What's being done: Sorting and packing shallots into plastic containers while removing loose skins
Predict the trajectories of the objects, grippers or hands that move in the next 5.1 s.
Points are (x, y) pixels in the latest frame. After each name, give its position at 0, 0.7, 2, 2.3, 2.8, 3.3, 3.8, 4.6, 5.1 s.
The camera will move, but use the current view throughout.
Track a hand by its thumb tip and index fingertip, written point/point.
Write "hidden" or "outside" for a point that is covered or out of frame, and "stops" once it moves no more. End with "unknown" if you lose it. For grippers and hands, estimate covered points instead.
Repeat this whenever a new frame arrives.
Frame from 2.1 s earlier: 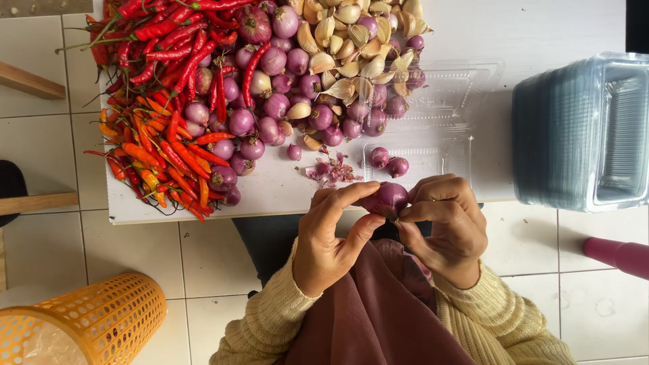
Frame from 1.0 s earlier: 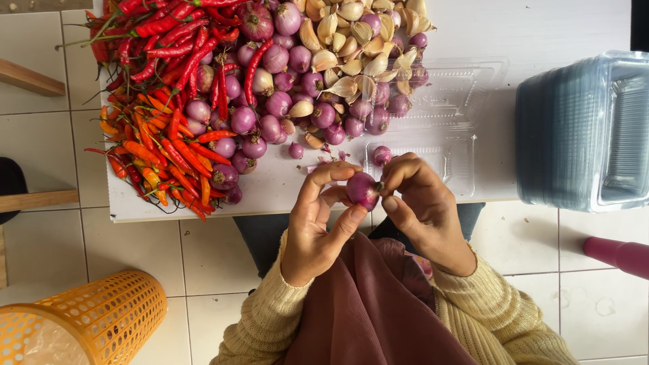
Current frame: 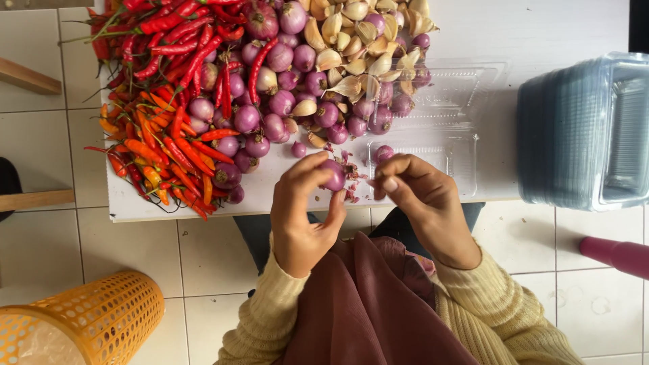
purple shallot: (331, 175) (321, 182) (334, 185) (337, 186) (339, 187) (319, 174) (324, 171) (329, 173) (332, 180)
left hand: (341, 186)/(332, 173) (320, 183)/(319, 162) (338, 193)/(335, 164) (344, 198)/(340, 166) (340, 203)/(337, 170) (320, 189)/(306, 158) (331, 188)/(309, 159) (335, 193)/(311, 165) (338, 200)/(318, 166)
right hand: (386, 185)/(381, 184) (354, 169)/(350, 167) (353, 188)/(352, 177) (353, 188)/(356, 186) (362, 170)/(355, 168) (344, 172)/(342, 164) (342, 179)/(346, 177) (344, 189)/(348, 169) (347, 197)/(351, 194)

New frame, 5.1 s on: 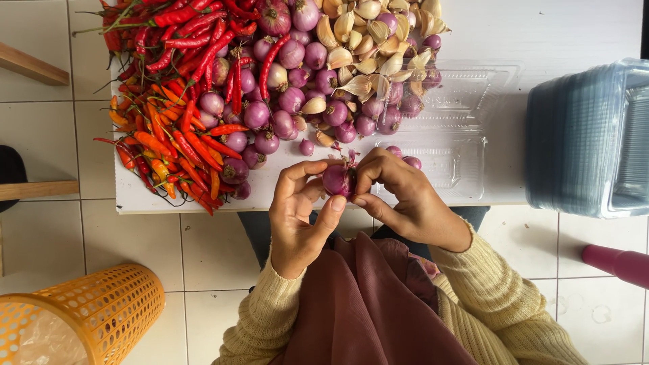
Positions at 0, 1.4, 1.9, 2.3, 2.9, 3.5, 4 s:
purple shallot: (338, 180) (324, 185) (337, 184) (343, 188) (351, 185) stops
left hand: (343, 200)/(323, 166) (306, 186)/(321, 157) (330, 199)/(328, 165) (338, 203)/(332, 169) (342, 194)/(346, 163) (365, 202)/(346, 154) (364, 199)/(343, 164)
right hand: (353, 198)/(357, 194) (349, 175)/(347, 169) (350, 192)/(356, 189) (362, 190)/(368, 192) (372, 191)/(378, 185) (369, 175)/(367, 178) (370, 179)/(372, 184)

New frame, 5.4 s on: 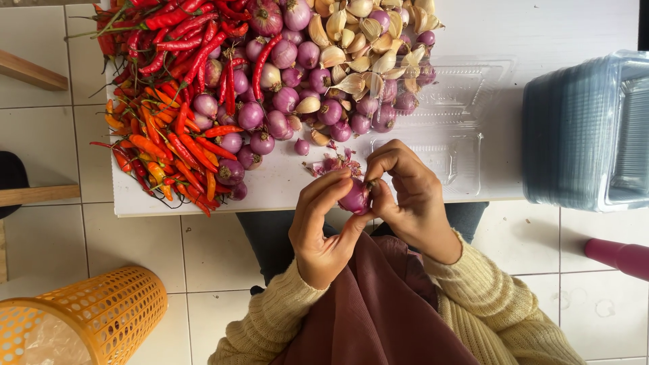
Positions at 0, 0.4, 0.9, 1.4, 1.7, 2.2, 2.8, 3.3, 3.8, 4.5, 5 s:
purple shallot: (354, 196) (348, 186) (341, 190) (331, 192) (332, 186) (339, 198) (333, 199) (315, 180) (325, 190) (319, 180) (320, 187)
left hand: (373, 207)/(348, 180) (352, 205)/(339, 164) (359, 206)/(341, 163) (331, 196)/(346, 159) (330, 198)/(334, 167) (365, 215)/(334, 174) (332, 208)/(352, 186) (312, 188)/(315, 166) (319, 189)/(336, 172) (302, 174)/(327, 148) (299, 177)/(326, 149)
right hand: (373, 179)/(370, 181) (373, 176)/(368, 176) (362, 183)/(367, 184) (360, 181)/(361, 183) (351, 193)/(354, 181) (359, 185)/(358, 187) (369, 159)/(358, 153) (345, 170)/(342, 163) (355, 162)/(356, 160) (329, 193)/(337, 171) (356, 157)/(350, 155)

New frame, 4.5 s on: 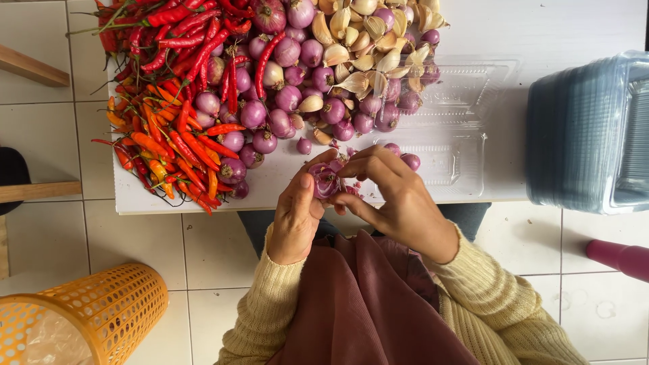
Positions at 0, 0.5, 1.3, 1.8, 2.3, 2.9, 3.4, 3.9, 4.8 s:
purple shallot: (323, 181) (324, 188) (326, 185) (327, 186) (328, 185) (334, 186) (340, 189) (342, 188) (337, 188)
left hand: (307, 175)/(331, 149) (303, 178)/(330, 149) (304, 184)/(321, 150) (305, 185)/(318, 147) (306, 185)/(320, 146) (313, 190)/(326, 151) (321, 196)/(334, 159) (331, 196)/(336, 166) (351, 203)/(322, 176)
right hand: (334, 194)/(342, 173) (361, 159)/(354, 157) (351, 181)/(346, 179) (346, 193)/(347, 185) (345, 196)/(346, 186) (345, 200)/(349, 195) (352, 202)/(360, 200) (358, 191)/(365, 189) (356, 184)/(362, 186)

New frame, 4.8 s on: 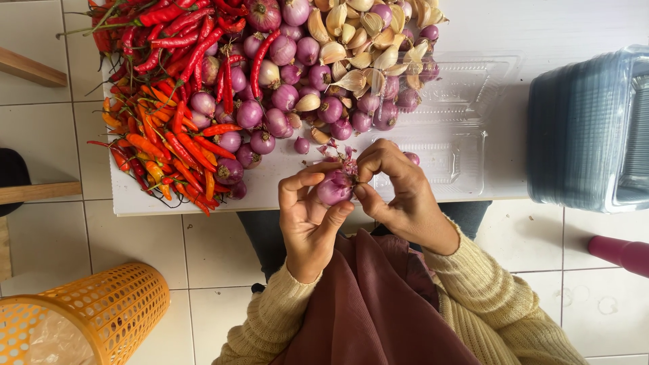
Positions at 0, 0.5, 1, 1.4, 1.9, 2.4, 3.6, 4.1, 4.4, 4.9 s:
purple shallot: (335, 188) (326, 179) (330, 184) (337, 182) (327, 192) (336, 185) (317, 175) (313, 171) (319, 174) (322, 177)
left hand: (349, 203)/(319, 175) (338, 193)/(315, 167) (331, 189)/(320, 167) (348, 197)/(330, 164) (330, 190)/(322, 177) (352, 201)/(332, 167) (317, 193)/(304, 165) (322, 187)/(301, 162) (330, 189)/(310, 170) (326, 193)/(307, 170)
right hand: (353, 184)/(360, 186) (360, 171)/(358, 162) (348, 181)/(350, 180) (354, 182)/(357, 184) (352, 183)/(347, 185) (353, 178)/(355, 180) (349, 173)/(353, 170) (331, 176)/(338, 166) (334, 177)/(343, 176) (337, 184)/(346, 182)

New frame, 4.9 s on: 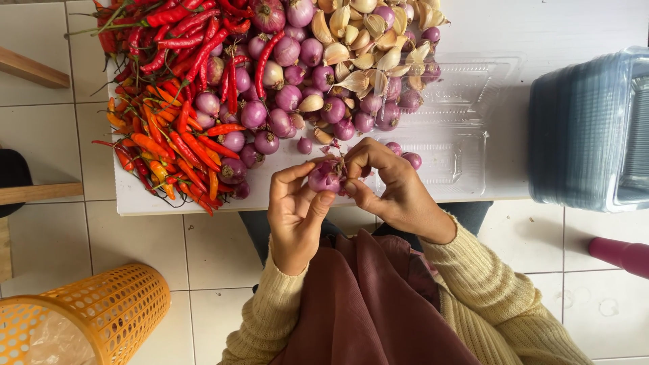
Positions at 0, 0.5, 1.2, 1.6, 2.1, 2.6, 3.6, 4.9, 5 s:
purple shallot: (326, 177) (326, 178) (317, 181) (315, 176) (305, 171) (319, 173) (326, 178) (411, 175) (406, 178)
left hand: (329, 193)/(310, 170) (323, 193)/(311, 167) (299, 186)/(310, 160) (300, 183)/(304, 154) (297, 182)/(293, 155) (316, 189)/(307, 161) (328, 190)/(315, 164) (411, 189)/(397, 168) (405, 188)/(395, 172)
right hand: (341, 184)/(349, 182) (343, 187)/(348, 174) (357, 169)/(361, 170) (344, 170)/(356, 172) (341, 167)/(352, 167) (337, 179)/(340, 167) (344, 181)/(344, 181) (413, 194)/(428, 162) (409, 192)/(421, 164)

